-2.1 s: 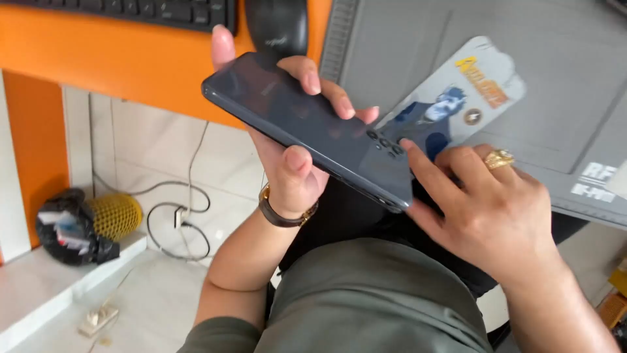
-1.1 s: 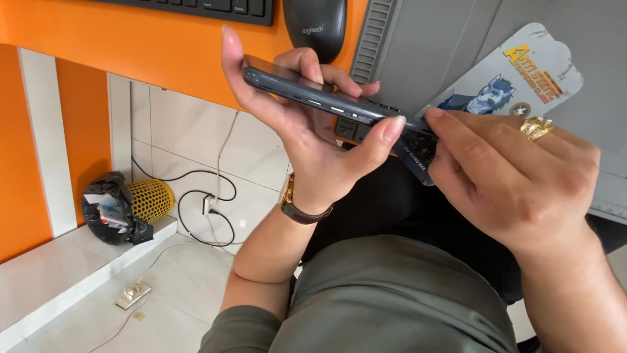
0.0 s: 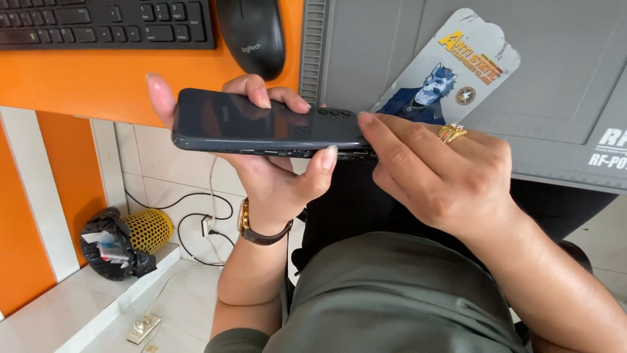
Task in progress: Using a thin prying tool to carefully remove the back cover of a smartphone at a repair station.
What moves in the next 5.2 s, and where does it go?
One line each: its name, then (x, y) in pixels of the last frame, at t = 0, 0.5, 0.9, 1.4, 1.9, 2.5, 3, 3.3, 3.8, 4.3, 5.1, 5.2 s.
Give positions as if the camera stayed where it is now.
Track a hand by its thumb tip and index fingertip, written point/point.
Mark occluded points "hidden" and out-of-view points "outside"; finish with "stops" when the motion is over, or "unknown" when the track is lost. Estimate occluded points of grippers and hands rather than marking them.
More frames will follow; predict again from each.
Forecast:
dark gray Samsung smartphone: (276, 124) (258, 119) (258, 111) (266, 107) (304, 146) (352, 144) (352, 148) (369, 141) (400, 140) (363, 163) (311, 165) (311, 160)
screen protector card with wolf picture: (446, 76) (454, 73) (485, 85) (518, 80) (517, 76) (537, 79) stops
left hand: (327, 137)/(166, 90) (324, 137)/(178, 70) (313, 151)/(196, 51) (288, 130)/(165, 49) (243, 152)/(263, 58) (305, 145)/(292, 62) (361, 166)/(251, 64) (393, 153)/(270, 53) (404, 148)/(318, 49) (325, 158)/(300, 63) (283, 175)/(271, 72) (285, 170)/(270, 68)
right hand: (409, 139)/(369, 116) (396, 159)/(397, 124) (462, 170)/(448, 164) (529, 167)/(508, 171) (500, 158)/(488, 169) (528, 197)/(489, 172) (498, 175)/(464, 154) (491, 175)/(475, 155) (542, 172)/(500, 164) (499, 214)/(467, 198) outside outside

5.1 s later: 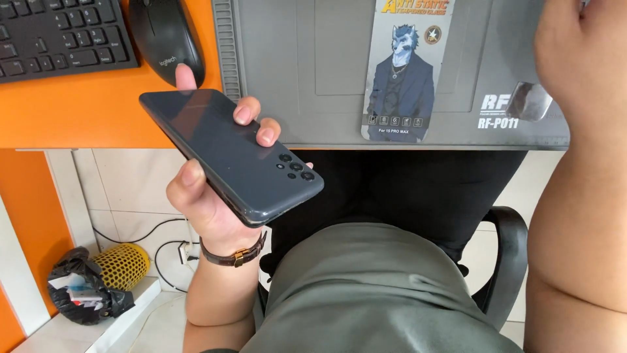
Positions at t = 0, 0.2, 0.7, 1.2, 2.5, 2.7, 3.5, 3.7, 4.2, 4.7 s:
dark gray Samsung smartphone: (231, 154) (231, 149) (250, 150) (244, 150) (251, 149) (247, 138) (245, 148) (237, 130) (247, 116) (248, 113)
thin square metal prying tool: (529, 101) (529, 101) (528, 100) (527, 98) hidden (480, 52) stops
left hand: (197, 162)/(184, 76) (198, 157)/(183, 72) (219, 158)/(203, 74) (215, 156)/(198, 75) (228, 156)/(206, 78) (218, 146)/(195, 65) (278, 181)/(143, 86) (277, 147)/(129, 84) (300, 134)/(140, 77) (327, 145)/(195, 71)
right hand: outside/(596, 26) outside/(566, 19) (517, 71)/(529, 14) (532, 99)/(545, 68) unknown

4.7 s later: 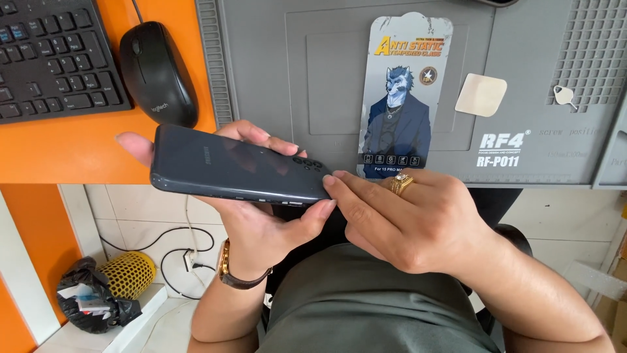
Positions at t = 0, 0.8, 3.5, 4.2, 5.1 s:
left hand: (326, 193)/(190, 133) (322, 196)/(249, 146) (319, 199)/(243, 149) (316, 204)/(264, 156) (313, 201)/(260, 151)
right hand: (350, 208)/(335, 183) (366, 190)/(336, 175) (557, 2)/(592, 44) (359, 232)/(344, 157) (333, 214)/(303, 160)

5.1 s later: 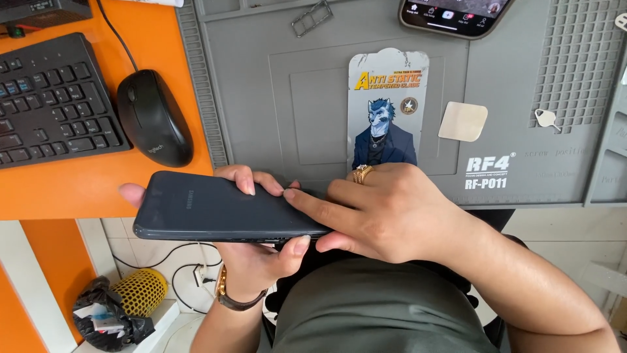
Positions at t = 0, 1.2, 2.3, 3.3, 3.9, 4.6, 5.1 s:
dark gray Samsung smartphone: (233, 209) (232, 206) (233, 207) (230, 204) (235, 200) (244, 204) (253, 205)
left hand: (301, 237)/(248, 189) (300, 234)/(248, 187) (300, 231)/(246, 187) (295, 234)/(247, 184) (297, 232)/(248, 181) (298, 244)/(249, 175) (301, 239)/(189, 155)
right hand: (321, 248)/(292, 194) (321, 246)/(296, 192) (317, 235)/(307, 194) (314, 239)/(307, 196) (317, 243)/(309, 196) (341, 223)/(307, 199) (351, 240)/(319, 209)

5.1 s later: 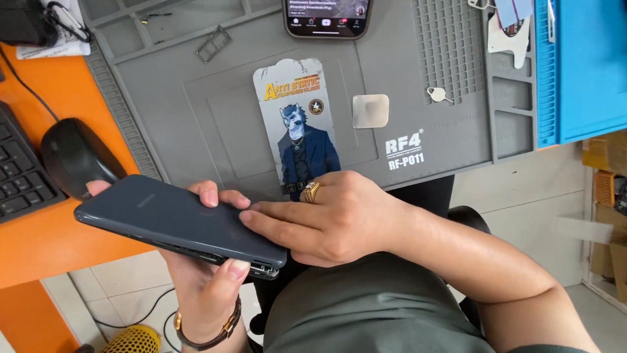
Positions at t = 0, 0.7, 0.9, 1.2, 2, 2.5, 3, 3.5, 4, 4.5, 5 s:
dark gray Samsung smartphone: (181, 224) (185, 218) (180, 222) (185, 222) (199, 221) (207, 223) (199, 242) (200, 243) (147, 243) (168, 240) (187, 259)
thin square metal prying tool: (370, 111) (370, 111) (370, 111) (370, 111) (370, 111) (370, 111) (370, 111) (370, 111) (370, 111) (376, 110) (383, 116)
left hand: (236, 247)/(113, 191) (256, 235)/(100, 191) (250, 241)/(164, 185) (250, 241)/(155, 181) (228, 243)/(151, 175) (217, 247)/(157, 168) (186, 253)/(153, 171) (207, 256)/(151, 178) (175, 249)/(52, 229) (215, 245)/(64, 235) (227, 267)/(104, 277)
right hand: (285, 237)/(248, 214) (288, 241)/(259, 202) (293, 213)/(258, 206) (284, 218)/(262, 209) (286, 229)/(267, 222) (288, 247)/(273, 235) (296, 263)/(273, 264) (293, 252)/(259, 244) (307, 212)/(318, 226) (375, 124)/(391, 114) (383, 124)/(404, 108)

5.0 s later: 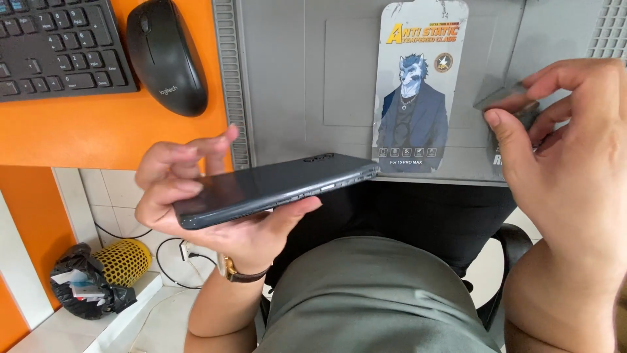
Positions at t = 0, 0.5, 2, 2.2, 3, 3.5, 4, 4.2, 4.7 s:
dark gray Samsung smartphone: (274, 189) (259, 188) (305, 178) (324, 185) (318, 186) (311, 216) (296, 222) stops
thin square metal prying tool: (503, 99) (504, 107) (580, 147) (572, 151) (535, 167) (511, 178) (392, 256) (379, 260) (384, 256)
left hand: (311, 210)/(189, 180) (235, 187)/(210, 194) (321, 202)/(286, 168) (281, 234)/(293, 167) (284, 212)/(320, 158) (277, 246)/(315, 191) (246, 277)/(308, 222) (236, 276)/(304, 221) (282, 255)/(306, 226)
right hand: (497, 109)/(539, 96) (513, 111)/(503, 89) (551, 127)/(560, 123) (590, 127)/(598, 126) (579, 137)/(566, 142) (509, 160)/(560, 158) (392, 232)/(391, 221) (378, 231)/(384, 226) (377, 211)/(390, 220)

